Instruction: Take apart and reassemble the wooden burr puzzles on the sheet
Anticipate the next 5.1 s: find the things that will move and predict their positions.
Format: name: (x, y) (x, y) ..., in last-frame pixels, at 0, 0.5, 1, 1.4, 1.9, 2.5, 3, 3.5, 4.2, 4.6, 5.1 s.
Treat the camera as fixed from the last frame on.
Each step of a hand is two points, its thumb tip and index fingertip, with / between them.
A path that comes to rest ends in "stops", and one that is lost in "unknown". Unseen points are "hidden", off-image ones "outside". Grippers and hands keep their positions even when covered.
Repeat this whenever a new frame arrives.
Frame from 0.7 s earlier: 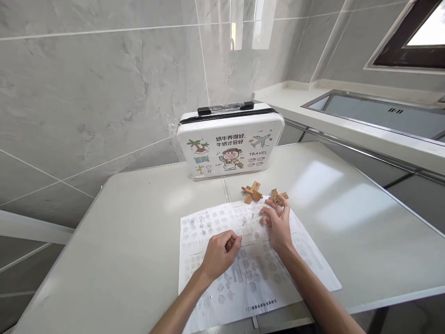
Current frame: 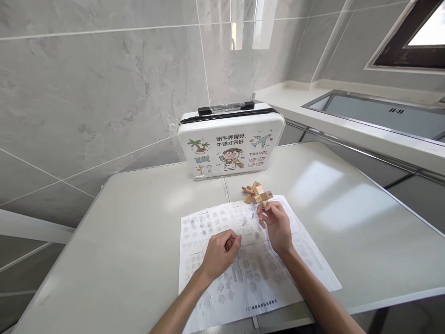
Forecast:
light wooden burr puzzle: (263, 197) (238, 228) (229, 229) (232, 232) (233, 231) (230, 227) (222, 220) (228, 222) (228, 220) (229, 222) (234, 229)
left hand: (241, 236)/(237, 250) (240, 245)/(235, 218) (233, 244)/(232, 221) (237, 247)/(235, 224) (242, 244)/(232, 224) (237, 235)/(224, 218) (224, 222)/(219, 212) (232, 229)/(225, 215) (230, 227)/(219, 215) (232, 231)/(216, 223) (241, 251)/(228, 237)
right hand: (271, 206)/(267, 212) (249, 222)/(253, 234) (239, 237)/(232, 243) (238, 243)/(239, 251) (234, 238)/(234, 239) (233, 238)/(228, 224) (234, 230)/(232, 226) (235, 230)/(232, 223) (240, 222)/(237, 220) (241, 218)/(241, 217) (241, 219)/(240, 217)

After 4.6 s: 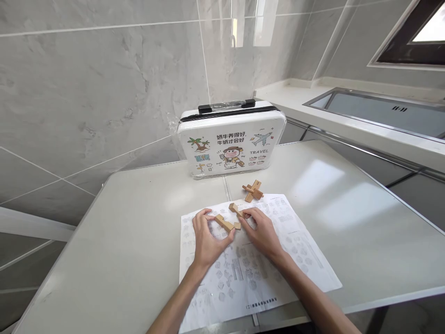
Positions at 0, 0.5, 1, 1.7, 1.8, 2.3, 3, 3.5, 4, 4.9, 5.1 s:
light wooden burr puzzle: (229, 221) (234, 228) (229, 222) (226, 223) (226, 225) (216, 221) (196, 214) (195, 213) (193, 211) (190, 216) (190, 216)
left hand: (232, 230)/(217, 222) (241, 249)/(228, 236) (231, 232)/(222, 223) (236, 233)/(227, 211) (236, 234)/(230, 212) (224, 224)/(215, 208) (205, 214)/(194, 203) (204, 216)/(203, 208) (204, 216)/(201, 207) (225, 228)/(230, 224) (226, 228)/(231, 224)
right hand: (241, 217)/(241, 216) (241, 218)/(240, 215) (241, 219)/(241, 218) (237, 224)/(234, 222) (236, 226)/(232, 224) (240, 222)/(234, 221) (242, 222)/(236, 224) (242, 222)/(236, 224) (249, 214)/(243, 212) (256, 211)/(255, 192) (259, 210)/(255, 193)

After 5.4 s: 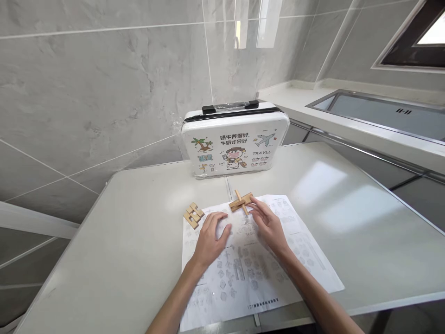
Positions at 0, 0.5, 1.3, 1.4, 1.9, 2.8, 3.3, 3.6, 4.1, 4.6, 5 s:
brown notched wooden slat: (241, 201) (235, 220) (229, 228) (229, 228) (230, 228) (222, 221) stops
brown notched wooden slat: hidden hidden (219, 226) (219, 227) (218, 231) (246, 202) (237, 208) (234, 212) (229, 223) stops
brown slotted wooden slat: hidden hidden hidden hidden hidden (248, 203) (242, 209) (239, 213) (236, 226) (240, 229) (245, 229)
left hand: (229, 224)/(230, 217) (227, 220)/(228, 223) (239, 239)/(223, 207) (240, 240)/(224, 208) (240, 242)/(224, 210) (231, 229)/(217, 208) (233, 232)/(224, 213) (233, 228)/(223, 212) (221, 218)/(221, 229) stops
right hand: (253, 211)/(250, 197) (244, 219)/(243, 209) (240, 224)/(236, 223) (240, 225)/(236, 224) (238, 228)/(235, 228) (255, 206)/(255, 207) (250, 211)/(250, 212) (247, 215)/(247, 214) (245, 231)/(236, 217) (248, 236)/(238, 222) (248, 230)/(241, 222)

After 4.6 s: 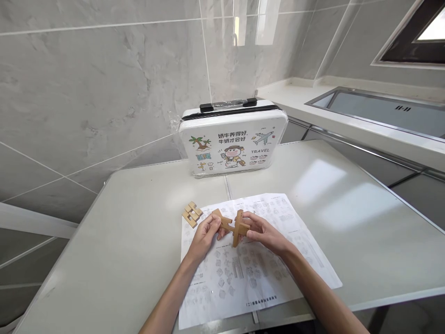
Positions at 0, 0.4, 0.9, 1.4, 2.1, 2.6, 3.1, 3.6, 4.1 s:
brown notched wooden slat: (226, 223) (227, 223) (226, 222) (226, 221) (228, 222) (211, 232) (215, 235) (216, 235) (212, 226)
brown slotted wooden slat: (238, 228) (243, 227) (243, 227) (244, 226) (249, 226) (240, 220) (234, 222) stops
left hand: (221, 219)/(222, 229) (220, 217)/(220, 229) (220, 217)/(219, 228) (219, 216)/(219, 226) (220, 216)/(219, 227) (205, 212)/(207, 223) (210, 215)/(209, 218) (219, 219)/(215, 214) (228, 244)/(217, 205)
right hand: (246, 234)/(236, 221) (245, 229)/(239, 221) (246, 226)/(240, 220) (245, 226)/(240, 219) (248, 225)/(245, 218) (241, 217)/(240, 211) (238, 222)/(236, 215) (239, 222)/(235, 218) (240, 221)/(238, 219)

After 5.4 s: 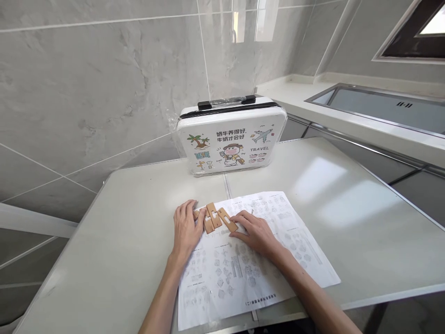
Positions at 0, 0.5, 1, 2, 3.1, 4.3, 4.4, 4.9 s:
left hand: (203, 211)/(199, 202) (195, 212)/(196, 203) (196, 213)/(195, 204) (222, 227)/(215, 208) (190, 206)/(191, 205) (200, 249)/(207, 252) (201, 250)/(208, 257) (202, 253)/(209, 259)
right hand: (232, 232)/(230, 221) (231, 231)/(231, 224) (231, 231)/(231, 223) (232, 226)/(229, 221) (234, 226)/(228, 220) (269, 258)/(264, 258) (269, 261)/(264, 260) (268, 262)/(263, 262)

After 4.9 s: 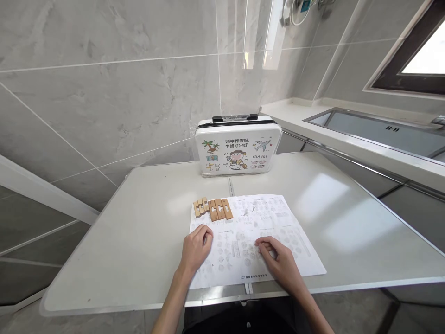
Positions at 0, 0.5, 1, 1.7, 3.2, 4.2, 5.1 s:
light wooden burr puzzle: (201, 207) (201, 207) (201, 207) (202, 207) (238, 252) (233, 252) (231, 255)
left hand: (206, 234)/(211, 240) (205, 235)/(211, 241) (204, 235)/(210, 241) (208, 207)/(205, 196) (238, 268)/(233, 233) (233, 259)/(222, 236) (238, 275)/(228, 245)
right hand: (261, 244)/(257, 246) (259, 243)/(256, 246) (257, 245)/(255, 248) (257, 240)/(255, 246) (248, 259)/(245, 252) (247, 252)/(241, 244) (239, 251)/(234, 245)

